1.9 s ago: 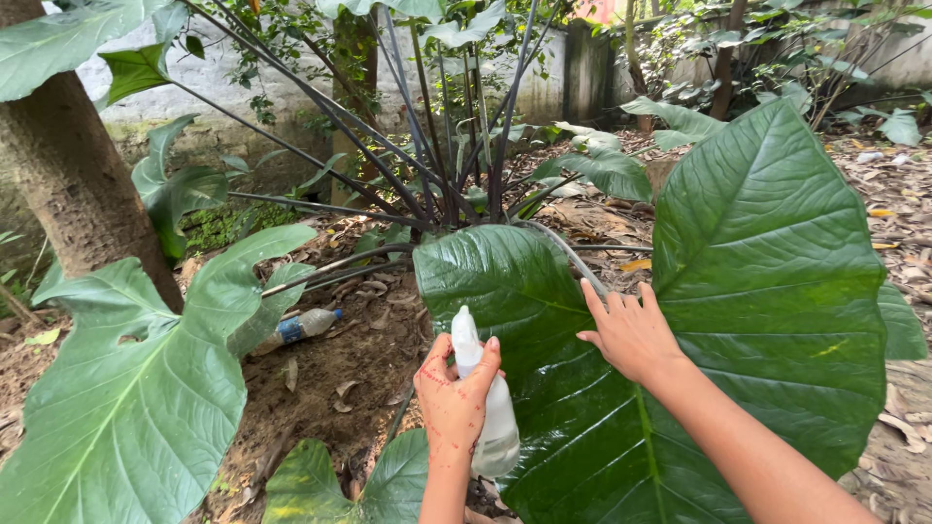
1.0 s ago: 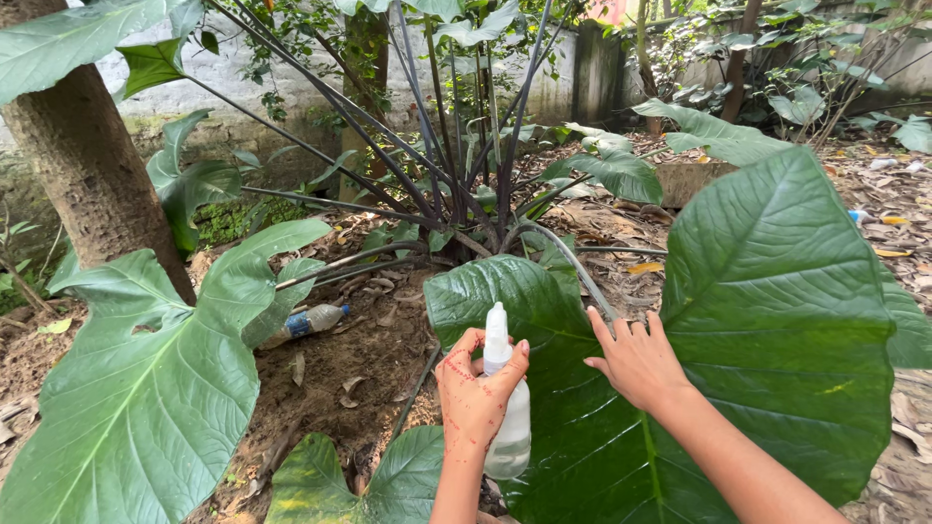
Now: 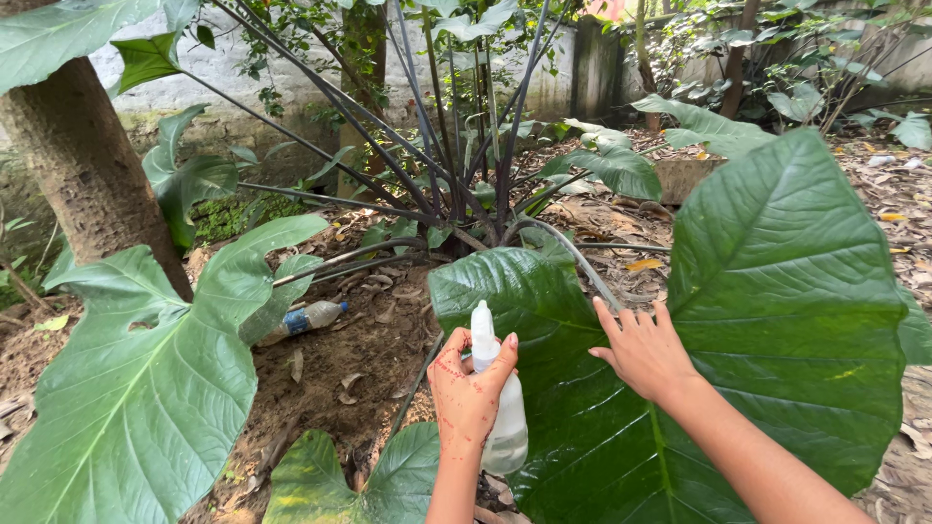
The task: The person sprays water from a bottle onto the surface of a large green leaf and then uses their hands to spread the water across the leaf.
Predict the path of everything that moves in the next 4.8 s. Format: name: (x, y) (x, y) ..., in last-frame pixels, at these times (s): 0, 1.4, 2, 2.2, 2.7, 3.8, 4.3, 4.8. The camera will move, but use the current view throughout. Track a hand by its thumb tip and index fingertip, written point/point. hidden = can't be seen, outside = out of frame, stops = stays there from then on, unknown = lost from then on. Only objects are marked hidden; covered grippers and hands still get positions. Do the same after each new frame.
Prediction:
clear spray bottle with white nozzle: (499, 400) (478, 397) (480, 391) (479, 389) (482, 391) (485, 396) (480, 397) (497, 396)
large glossy dark green leaf: (650, 371) (647, 367) (644, 368) (645, 368) (644, 371) (630, 371) stops
left hand: (513, 336)/(499, 344) (481, 327)/(467, 341) (474, 324)/(461, 342) (478, 324)/(464, 331) (481, 323)/(467, 338) (491, 329)/(480, 334) (485, 331)/(476, 339) (509, 333)/(497, 340)

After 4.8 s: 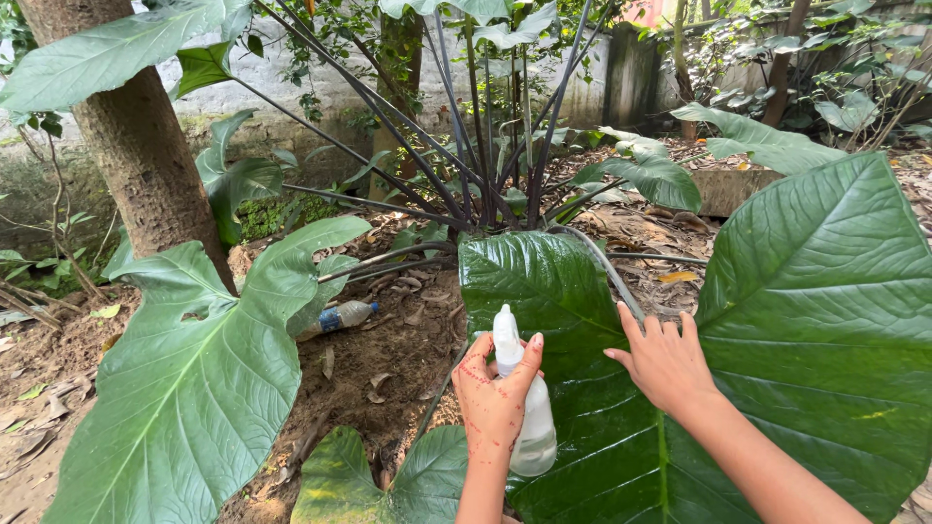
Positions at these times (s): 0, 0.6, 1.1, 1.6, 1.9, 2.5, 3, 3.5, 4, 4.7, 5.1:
clear spray bottle with white nozzle: (526, 402) (547, 414) (537, 414) (537, 418) (575, 426) (656, 422) (716, 347) (757, 319) (823, 307) (797, 397) (760, 406)
large glossy dark green leaf: (663, 378) (663, 368) (657, 363) (655, 360) (676, 330) (737, 277) (796, 243) (796, 243) (738, 244) (697, 256) (671, 275)
left hand: (539, 339)/(527, 345) (561, 348)/(548, 359) (539, 345)/(527, 350) (547, 353)/(534, 362) (593, 360)/(580, 357) (684, 352)/(671, 343) (718, 272)/(699, 262) (700, 247)/(728, 248) (753, 273)/(693, 236) (696, 348)/(692, 305) (682, 383)/(685, 332)
right hand: (611, 353)/(625, 301) (604, 344)/(617, 294) (602, 338)/(621, 286) (602, 332)/(622, 280) (615, 319)/(642, 258) (666, 269)/(676, 233) (735, 266)/(695, 251) (760, 318)/(749, 244) (791, 267)/(787, 234) (761, 352)/(770, 312) (725, 370)/(735, 342)

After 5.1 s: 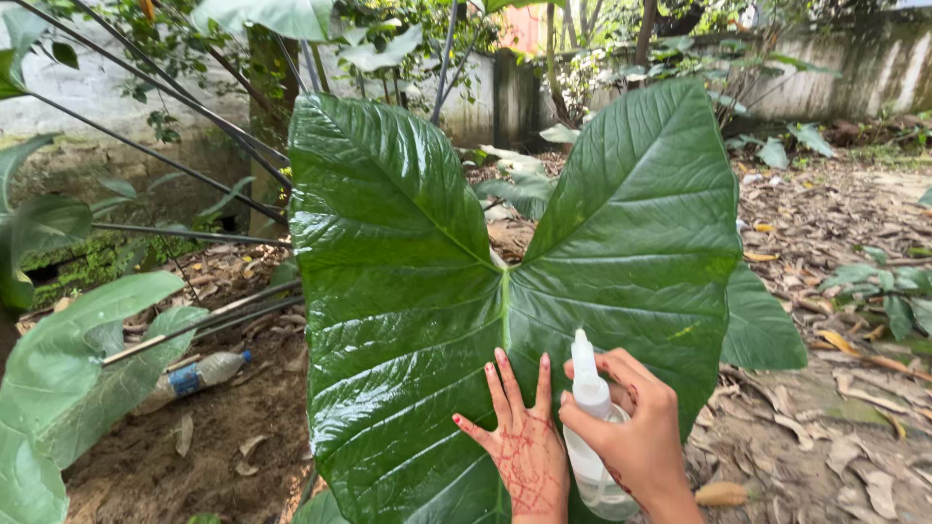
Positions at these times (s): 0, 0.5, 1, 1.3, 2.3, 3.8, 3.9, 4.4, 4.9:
clear spray bottle with white nozzle: (597, 434) (604, 438) (617, 441) (624, 431) (655, 409) (641, 423) (647, 423) stops
large glossy dark green leaf: (505, 311) (503, 334) (495, 352) (488, 358) (484, 356) (482, 347) stops
left hand: (546, 408)/(543, 358) (515, 438)/(535, 378) (504, 458)/(525, 400) (491, 456)/(519, 402) (480, 447)/(512, 405) (483, 444)/(506, 402) stops
right hand: (566, 400)/(575, 369) (574, 410)/(583, 370) (586, 413)/(591, 382) (597, 411)/(601, 377) (633, 386)/(642, 352) (620, 390)/(628, 374) (628, 389)/(637, 371) (632, 391)/(641, 368) (637, 389)/(645, 364)

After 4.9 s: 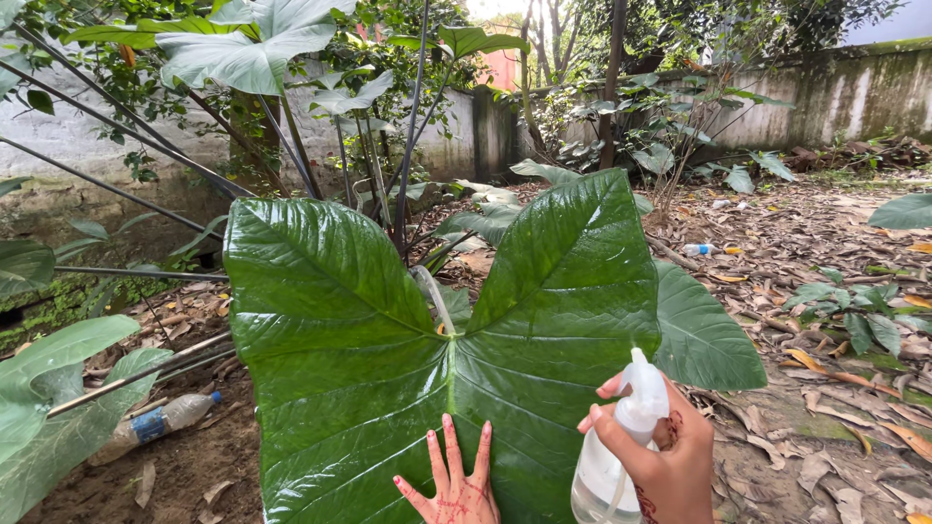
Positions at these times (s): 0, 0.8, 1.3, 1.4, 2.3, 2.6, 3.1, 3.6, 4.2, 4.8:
clear spray bottle with white nozzle: (616, 447) (615, 450) (618, 450) (620, 452) (630, 450) (630, 449) (614, 455) (598, 460) (578, 467) (585, 462)
large glossy dark green leaf: (451, 373) (454, 376) (451, 368) (453, 365) (459, 359) stops
left hand: (461, 479)/(484, 425) (472, 477)/(488, 429) (477, 471)/(485, 423) (479, 465)/(484, 419) (499, 452)/(491, 413) stops
right hand: (600, 413)/(607, 387) (592, 424)/(600, 400) (603, 423)/(612, 397) (601, 421)/(610, 405) (614, 414)/(624, 396) (611, 411)/(623, 399) (585, 422)/(599, 418) (567, 431)/(581, 422) (550, 437)/(563, 424) (560, 431)/(573, 421)

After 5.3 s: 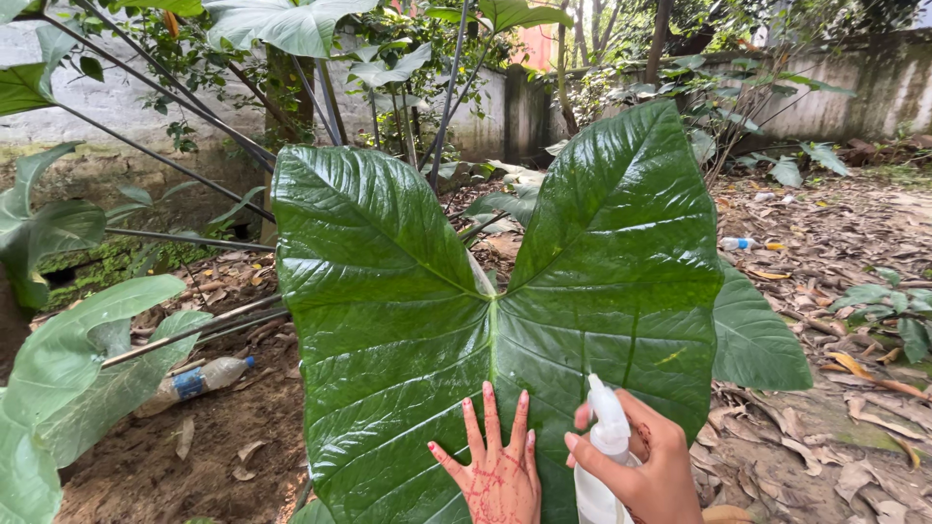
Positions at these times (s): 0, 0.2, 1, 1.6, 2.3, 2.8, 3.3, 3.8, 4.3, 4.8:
clear spray bottle with white nozzle: (606, 458) (597, 466) (575, 473) (575, 493) (574, 505) (591, 514) (602, 491) (622, 476) (650, 470) (654, 466)
left hand: (529, 434)/(523, 394) (529, 434)/(521, 394) (532, 436)/(525, 393) (532, 440)/(526, 388) (526, 425)/(491, 387) stops
right hand: (573, 441)/(580, 422) (566, 451)/(572, 422) (545, 459)/(548, 440) (541, 465)/(545, 444) (537, 481)/(540, 467) (551, 489)/(555, 476) (568, 459)/(578, 442) (600, 440)/(610, 422) (635, 430)/(643, 417) (643, 424)/(649, 416)

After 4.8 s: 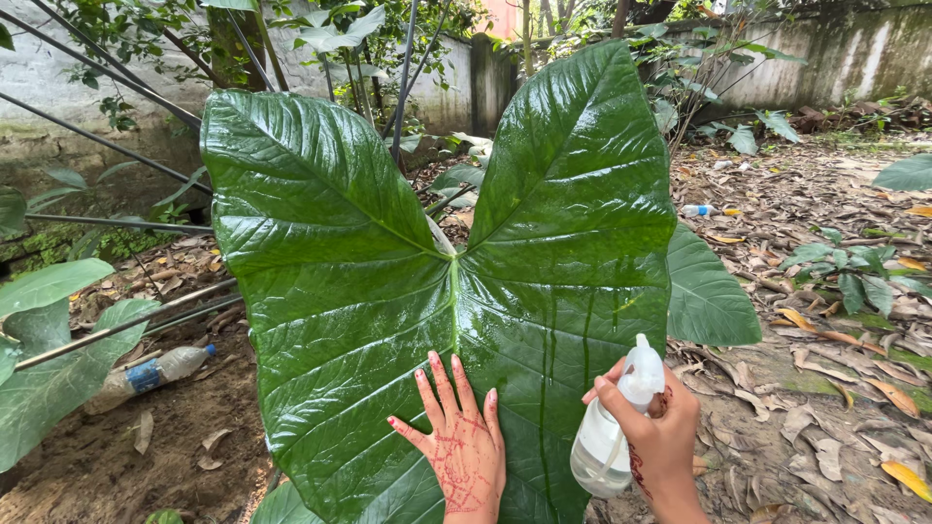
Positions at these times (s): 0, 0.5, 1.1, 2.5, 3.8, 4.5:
clear spray bottle with white nozzle: (613, 421) (620, 417) (605, 423) (592, 428) (598, 439) (631, 478)
left hand: (487, 391)/(451, 357) (488, 392)/(452, 357) (489, 392)/(451, 357) (491, 394)/(453, 359) (501, 396)/(490, 357) (495, 393)/(487, 353)
right hand: (603, 382)/(608, 374) (614, 375)/(624, 367) (589, 383)/(597, 377) (571, 398)/(574, 384) (575, 408)/(577, 396) (597, 442)/(610, 411)

